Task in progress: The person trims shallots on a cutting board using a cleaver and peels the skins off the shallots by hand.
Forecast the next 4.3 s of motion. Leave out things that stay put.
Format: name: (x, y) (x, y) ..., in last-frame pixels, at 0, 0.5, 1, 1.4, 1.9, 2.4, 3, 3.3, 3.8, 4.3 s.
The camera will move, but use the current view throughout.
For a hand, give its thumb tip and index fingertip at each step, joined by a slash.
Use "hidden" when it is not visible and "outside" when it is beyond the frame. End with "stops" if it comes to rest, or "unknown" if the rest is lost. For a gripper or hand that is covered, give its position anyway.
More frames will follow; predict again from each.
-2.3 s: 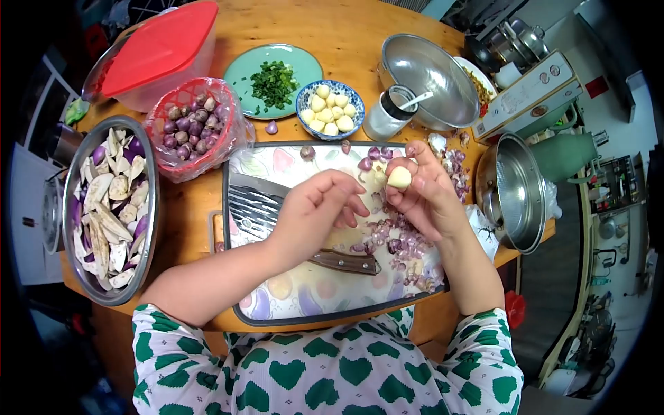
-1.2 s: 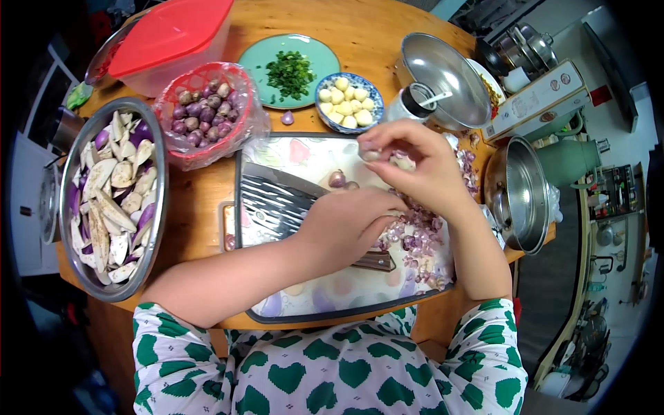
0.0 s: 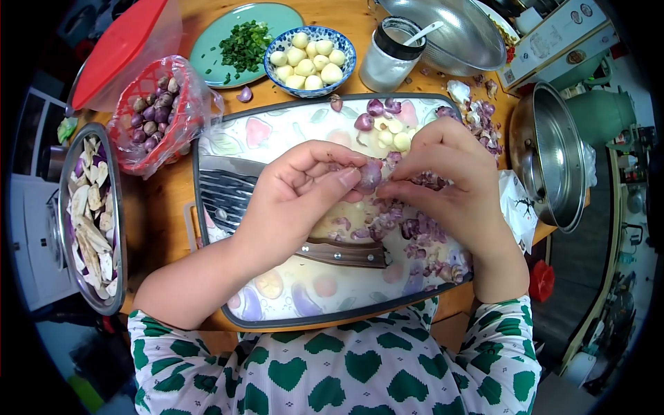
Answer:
small purple-skinned shallot: (368, 176) (378, 178) (371, 189) (372, 198) (372, 199) (367, 179) (374, 193) (370, 185) (374, 193) (375, 199)
left hand: (348, 177)/(356, 158) (360, 204)/(367, 162) (356, 213)/(357, 179) (358, 216)/(360, 188) (359, 213)/(373, 181) (359, 193)/(372, 156) (364, 212)/(365, 162) (360, 200)/(361, 167) (368, 209)/(368, 179) (368, 215)/(365, 183)
right hand: (399, 184)/(402, 167) (393, 189)/(389, 163) (388, 195)/(382, 177) (391, 198)/(387, 183) (394, 202)/(393, 189) (413, 193)/(411, 183) (395, 209)/(390, 177) (407, 223)/(408, 204) (394, 207)/(394, 190) (407, 212)/(403, 197)

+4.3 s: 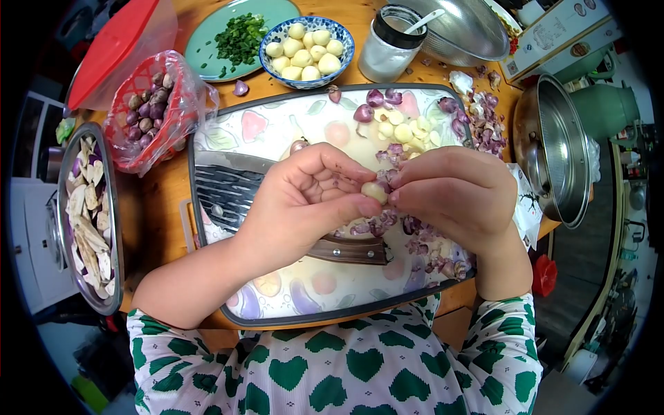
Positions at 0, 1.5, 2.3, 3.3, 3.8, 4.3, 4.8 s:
small purple-skinned shallot: (375, 193) (366, 192) (375, 190) (368, 172) (371, 185) (371, 182) (380, 187)
left hand: (368, 210)/(364, 177) (348, 211)/(375, 179) (361, 213)/(371, 180) (355, 185)/(361, 155) (363, 207)/(367, 172) (357, 202)/(366, 171) (361, 198)/(369, 159)
right hand: (408, 207)/(404, 191) (398, 199)/(394, 182) (399, 202)/(401, 184) (405, 203)/(403, 183) (397, 201)/(395, 179) (395, 203)/(400, 191) (407, 232)/(413, 217)

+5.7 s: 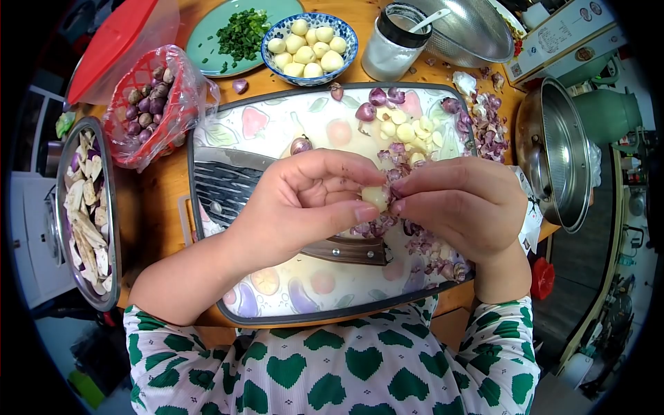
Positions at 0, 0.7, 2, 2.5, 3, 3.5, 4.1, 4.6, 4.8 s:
small purple-skinned shallot: (376, 197) (375, 189) (370, 189) (365, 195) (367, 195) (359, 186) (368, 187) stops
left hand: (361, 219)/(378, 176) (362, 201)/(375, 168) (356, 221)/(348, 175) (359, 225)/(365, 181) (358, 223)/(366, 185) (356, 206)/(351, 176) (363, 208)/(357, 169) (360, 205)/(351, 179) (363, 206)/(356, 182)
right hand: (414, 215)/(407, 196) (400, 210)/(403, 187) (399, 211)/(406, 201) (399, 205)/(394, 189) (400, 210)/(400, 195) (390, 200)/(400, 186) (395, 196)/(399, 187) (394, 209)/(394, 194) (391, 211)/(399, 204)

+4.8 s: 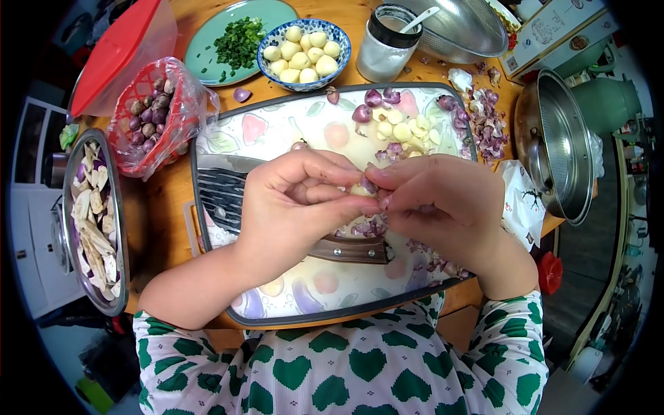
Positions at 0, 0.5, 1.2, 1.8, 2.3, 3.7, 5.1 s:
small purple-skinned shallot: (363, 189) (368, 195) (364, 180) (359, 176) (372, 179) (368, 188) (363, 169)
left hand: (359, 205)/(351, 182) (363, 216)/(350, 191) (350, 203)/(343, 160) (348, 191)/(354, 152) (354, 199)/(351, 153) (358, 214)/(357, 179) (348, 187)/(345, 155)
right hand: (387, 209)/(393, 202) (383, 225)/(404, 211) (410, 163)/(405, 153) (410, 190)/(414, 180) (401, 194)/(399, 173) (391, 207)/(392, 187) (407, 205)/(400, 192)

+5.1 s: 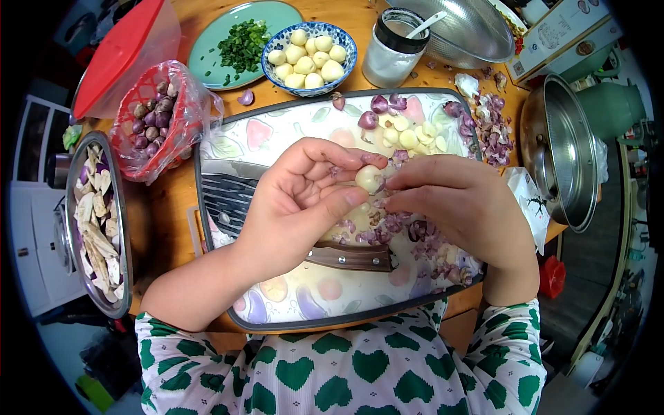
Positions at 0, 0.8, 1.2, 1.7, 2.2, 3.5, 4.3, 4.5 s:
small purple-skinned shallot: (369, 179) (376, 194) (382, 207) (387, 221) (374, 191) (375, 198) (375, 198) (369, 186)
left hand: (354, 198)/(351, 165) (359, 213)/(354, 181) (364, 223)/(363, 192) (369, 229)/(372, 194) (354, 203)/(331, 175) (360, 214)/(337, 176) (359, 215)/(338, 184) (357, 199)/(333, 171)
right hand: (412, 214)/(406, 202) (407, 209)/(406, 189) (403, 225)/(406, 204) (406, 235)/(410, 220) (416, 207)/(419, 194) (397, 211)/(400, 192) (396, 215)/(403, 201) (398, 223)/(399, 215)

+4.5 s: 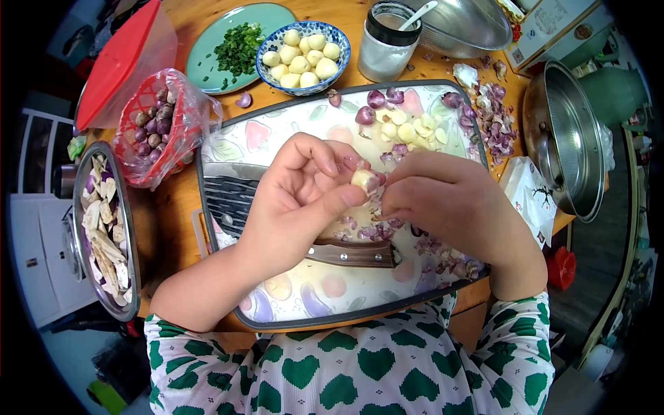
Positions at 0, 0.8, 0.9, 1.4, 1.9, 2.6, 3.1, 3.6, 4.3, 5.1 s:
small purple-skinned shallot: (364, 182) (369, 187) (370, 189) (367, 185) (362, 179) (364, 191) (364, 190) (362, 196) (366, 213) (372, 212)
left hand: (353, 196)/(327, 169) (354, 206)/(338, 171) (354, 207)/(338, 172) (357, 206)/(339, 167) (354, 201)/(334, 165) (358, 212)/(334, 171) (356, 203)/(330, 169) (361, 220)/(343, 184) (369, 234)/(340, 219) (372, 231)/(348, 222)
right hand: (397, 218)/(397, 210) (393, 203)/(397, 186) (394, 203)/(399, 187) (391, 206)/(404, 196) (392, 211)/(391, 198) (392, 194)/(387, 183) (392, 204)/(393, 192) (386, 206)/(382, 186) (386, 219)/(386, 204) (383, 213)/(394, 204)

